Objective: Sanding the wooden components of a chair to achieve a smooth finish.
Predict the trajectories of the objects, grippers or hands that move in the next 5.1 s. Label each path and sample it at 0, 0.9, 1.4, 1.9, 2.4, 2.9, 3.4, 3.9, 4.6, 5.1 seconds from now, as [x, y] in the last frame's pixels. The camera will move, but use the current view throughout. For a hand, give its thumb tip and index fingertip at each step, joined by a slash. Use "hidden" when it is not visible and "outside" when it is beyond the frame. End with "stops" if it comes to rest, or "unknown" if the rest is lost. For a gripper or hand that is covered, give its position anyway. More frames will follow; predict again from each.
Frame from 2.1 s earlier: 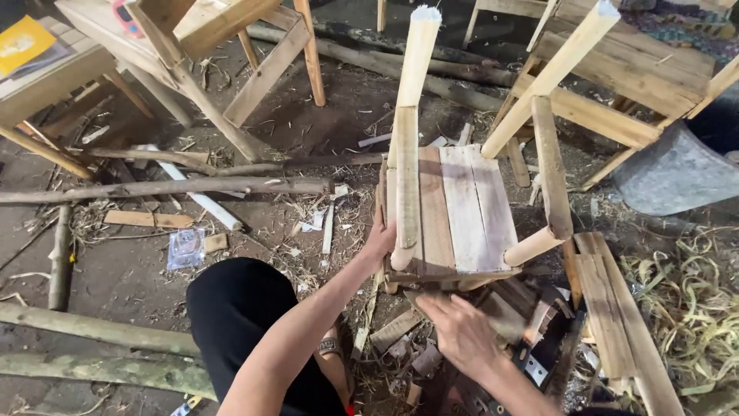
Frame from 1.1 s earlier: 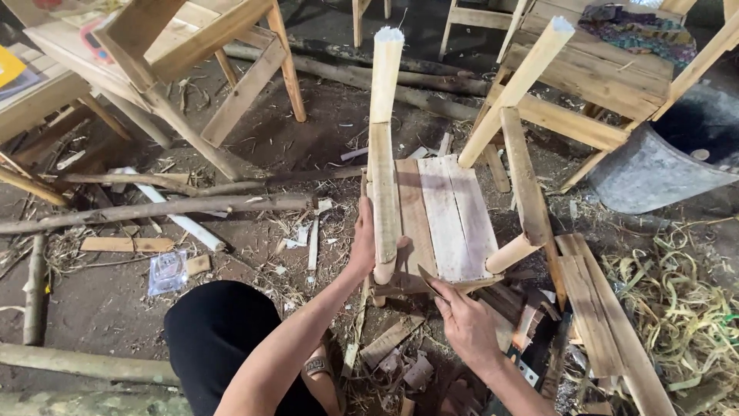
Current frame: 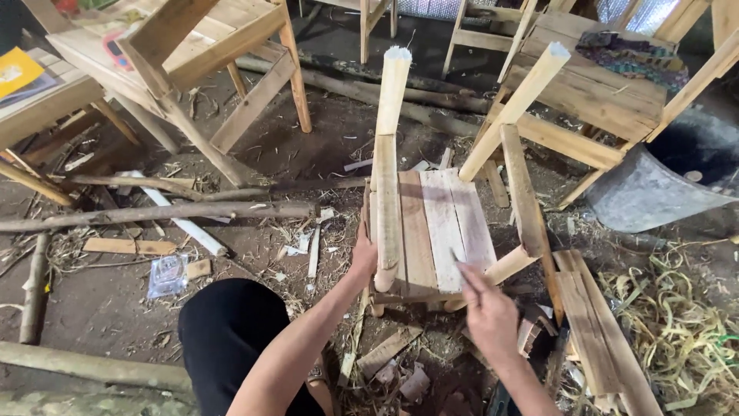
small wooden chair with armrests: [445, 220] [437, 220] [440, 222] [434, 235] [429, 213] [442, 219] [440, 215] [438, 219] stops
dark red sandpaper sheet: [456, 260] [416, 250] [424, 232] [433, 213] [399, 191] [431, 198] [415, 230] [450, 257] [448, 267] [457, 277]
left hand: [390, 236]/[366, 215] [385, 226]/[354, 206] [392, 230]/[356, 204] [396, 225]/[357, 197] [401, 223]/[359, 207] [411, 223]/[370, 200] [383, 212]/[365, 199] [383, 218]/[361, 207] stops
right hand: [464, 283]/[458, 263] [394, 283]/[396, 267] [402, 291]/[398, 265] [457, 208]/[426, 204] [412, 190]/[407, 199] [448, 191]/[437, 197] [392, 239]/[392, 232] [454, 278]/[449, 248] [452, 296]/[440, 270] [453, 304]/[445, 281]

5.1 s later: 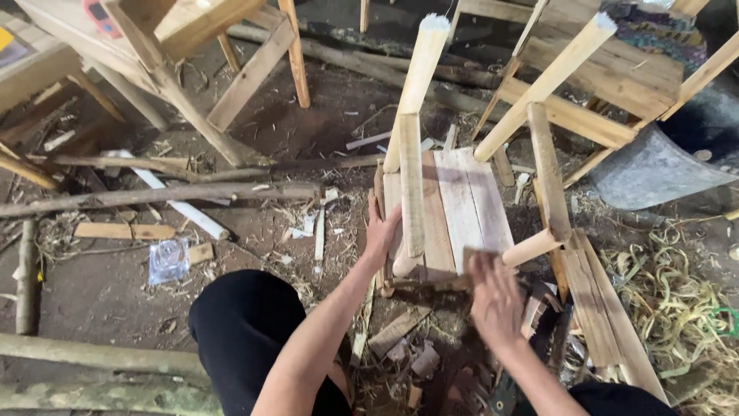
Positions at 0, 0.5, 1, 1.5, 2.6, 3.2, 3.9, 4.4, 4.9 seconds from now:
dark red sandpaper sheet: [479, 259] [424, 271] [452, 275] [438, 277] [435, 279] [436, 276] [433, 272] [432, 264] [459, 219]
left hand: [406, 203]/[372, 192] [402, 207]/[372, 195] [397, 266]/[400, 254] [392, 261]/[394, 262] [394, 264]/[392, 261] [387, 258]/[393, 250] [416, 250]/[395, 218] [417, 212]/[424, 213] [416, 210]/[431, 218]
right hand: [474, 285]/[467, 262] [430, 296]/[418, 273] [452, 286]/[450, 262] [440, 291]/[438, 268] [436, 289]/[432, 269] [437, 287]/[435, 267] [437, 286]/[436, 265] [443, 284]/[435, 260] [454, 241]/[443, 214]

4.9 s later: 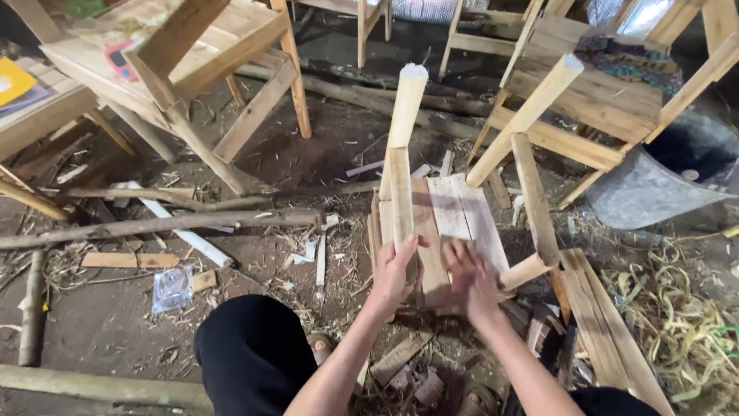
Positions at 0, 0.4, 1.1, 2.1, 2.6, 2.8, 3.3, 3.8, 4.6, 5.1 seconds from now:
dark red sandpaper sheet: [456, 247] [458, 258] [477, 226] [482, 212] [482, 212] [472, 222] [459, 209] [428, 220] [476, 235] [429, 230]
left hand: [412, 239]/[428, 246] [413, 242]/[427, 253] [413, 245]/[428, 255] [413, 243]/[429, 254] [410, 244]/[427, 256] [410, 242]/[426, 254] [408, 243]/[427, 257] [405, 243]/[424, 255] [403, 241]/[425, 256] [390, 242]/[415, 248]
right hand: [453, 269]/[441, 242] [470, 266]/[446, 245] [479, 243]/[475, 219] [477, 233]/[481, 203] [474, 228]/[481, 208] [470, 240]/[470, 207] [454, 228]/[455, 199] [411, 237]/[416, 211] [493, 231]/[482, 229] [449, 262]/[431, 233]

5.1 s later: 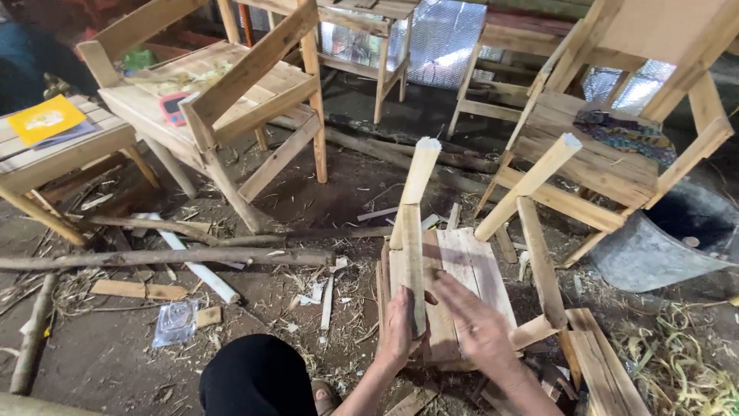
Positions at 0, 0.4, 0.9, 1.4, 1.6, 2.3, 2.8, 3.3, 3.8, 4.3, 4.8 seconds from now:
dark red sandpaper sheet: [436, 281] [406, 249] [478, 305] [485, 301] [489, 306] [495, 316] [496, 317] [509, 305] [497, 304] [491, 304] [479, 308]
left hand: [399, 290]/[421, 297] [395, 290]/[421, 301] [408, 292]/[428, 307] [424, 297]/[424, 290] [429, 297]/[409, 269] [506, 345]/[474, 277] [516, 352]/[479, 278] [406, 266]/[404, 252] [398, 221]/[393, 208] [396, 218]/[395, 210] [392, 220]/[390, 220]
right hand: [455, 313]/[439, 284] [434, 272]/[398, 246] [474, 315]/[468, 295] [499, 311]/[501, 295] [501, 314]/[503, 297] [488, 342]/[498, 294] [488, 345]/[488, 302] [512, 320]/[500, 290] [502, 317]/[490, 294] [491, 319]/[482, 296] [482, 325]/[476, 309]

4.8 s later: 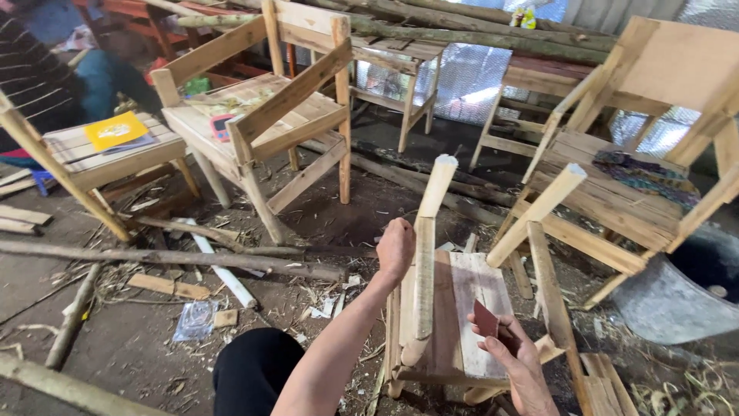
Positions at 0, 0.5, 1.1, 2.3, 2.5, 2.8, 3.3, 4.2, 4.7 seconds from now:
dark red sandpaper sheet: [485, 321] [485, 322] [438, 298] [476, 325] [462, 345] [483, 329] [547, 279] [552, 306] [555, 308]
left hand: [410, 233]/[408, 233] [396, 235]/[424, 257] [400, 263]/[436, 266] [426, 276]/[435, 277] [439, 279]/[446, 274] [439, 282]/[446, 276] [431, 290]/[437, 288] [551, 230]/[533, 203] [540, 221]/[530, 206]
right hand: [486, 337]/[483, 323] [488, 338]/[484, 313] [422, 322]/[429, 297] [480, 328]/[490, 306] [471, 349]/[469, 326] [495, 318]/[494, 300] [535, 277]/[546, 259] [555, 309]/[548, 296] [552, 303]/[547, 289]

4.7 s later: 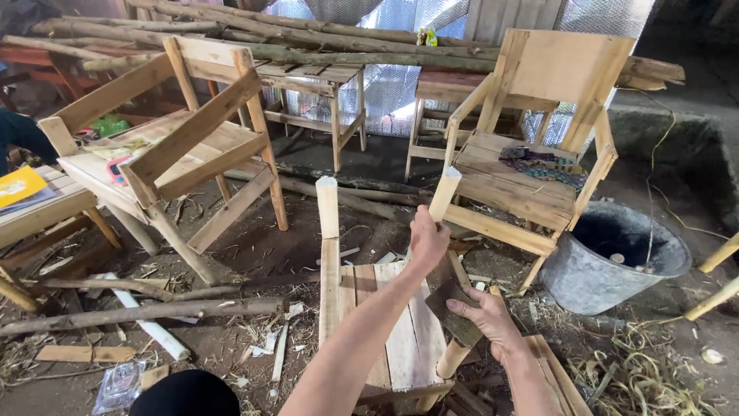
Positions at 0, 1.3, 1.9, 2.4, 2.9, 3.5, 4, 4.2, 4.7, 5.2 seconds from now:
small wooden chair with armrests: [393, 310] [394, 308] [395, 310] [387, 313] [387, 310] [384, 322] [375, 317] [374, 317] [364, 318] [365, 319]
dark red sandpaper sheet: [456, 310] [459, 309] [505, 290] [475, 287] [458, 275] [475, 305] [438, 309] [431, 309] [409, 328] [413, 330]
left hand: [443, 227]/[432, 214] [451, 261]/[433, 238] [474, 324]/[479, 323] [470, 332]/[474, 329] [470, 333]/[474, 330] [439, 355]/[432, 327] [332, 344]/[343, 339] [328, 334]/[337, 351] [296, 334]/[304, 340] [417, 250]/[421, 255]
right hand: [450, 306]/[451, 292] [458, 304]/[465, 287] [514, 289]/[517, 275] [479, 276]/[473, 278] [435, 273]/[441, 282] [482, 285]/[472, 291] [460, 303]/[447, 299] [448, 310]/[439, 306] [427, 332]/[413, 329] [435, 322]/[416, 324]

